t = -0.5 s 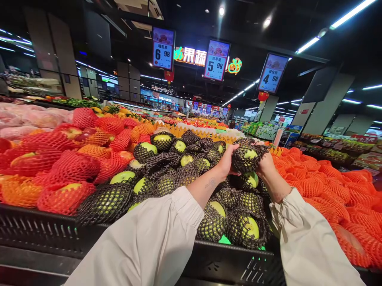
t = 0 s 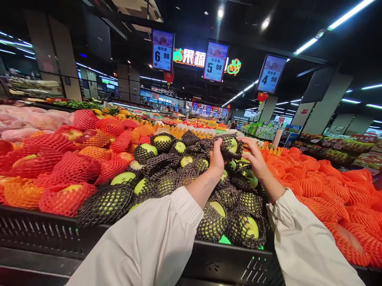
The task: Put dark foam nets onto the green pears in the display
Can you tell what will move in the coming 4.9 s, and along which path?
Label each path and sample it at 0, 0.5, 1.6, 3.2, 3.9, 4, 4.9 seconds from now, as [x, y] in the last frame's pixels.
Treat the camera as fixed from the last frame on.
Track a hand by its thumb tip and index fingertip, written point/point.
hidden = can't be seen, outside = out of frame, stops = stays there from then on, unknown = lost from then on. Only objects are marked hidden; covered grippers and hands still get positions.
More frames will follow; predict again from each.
green pear: [230, 147] [234, 148] [236, 150] [251, 158] [245, 161] stops
dark foam net: [229, 147] [238, 148] [237, 150] [251, 156] [245, 159] stops
left hand: [219, 139]/[225, 142] [239, 142]/[231, 140] [228, 143]/[227, 146] [228, 155]/[228, 155] [214, 143]/[212, 142] [215, 147]/[211, 147] [232, 149]/[232, 145]
right hand: [240, 154]/[238, 142] [231, 161]/[247, 132] [231, 167]/[239, 141] [244, 162]/[253, 155] [248, 149]/[242, 156] unknown

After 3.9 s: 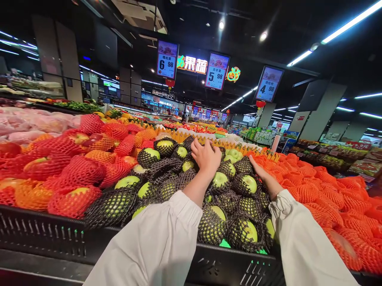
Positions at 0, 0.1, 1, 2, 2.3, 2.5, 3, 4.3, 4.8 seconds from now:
dark foam net: hidden hidden [234, 154] [242, 166] [238, 165] [236, 165] [238, 166] [260, 146] [244, 150]
left hand: [215, 149]/[213, 147] [216, 153]/[212, 153] [232, 155]/[232, 152] [239, 156]/[235, 164] [229, 150]/[227, 160] [226, 150]/[225, 159] [225, 146]/[226, 154] [246, 180]/[238, 183] [242, 179]/[238, 180]

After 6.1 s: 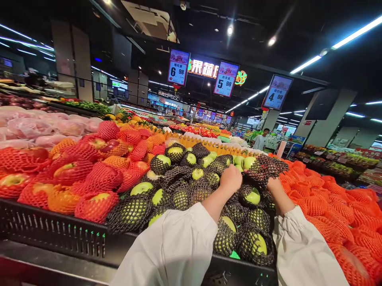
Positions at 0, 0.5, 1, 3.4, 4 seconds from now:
green pear: [237, 169] [241, 165] [238, 168] [241, 166] [246, 169]
left hand: [237, 168]/[238, 172] [256, 170]/[241, 162] [232, 156]/[236, 161] [237, 155]/[234, 156] [245, 159]/[247, 162]

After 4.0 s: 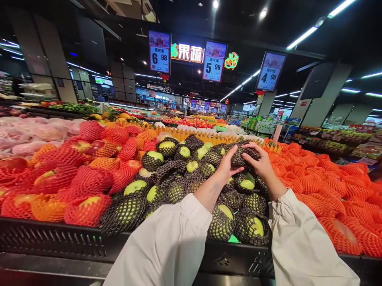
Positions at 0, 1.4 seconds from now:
dark foam net: [243, 155] [259, 140]
green pear: [241, 156] [259, 141]
left hand: [238, 146]/[241, 149] [244, 168]/[237, 170]
right hand: [243, 154]/[243, 149] [247, 144]/[264, 133]

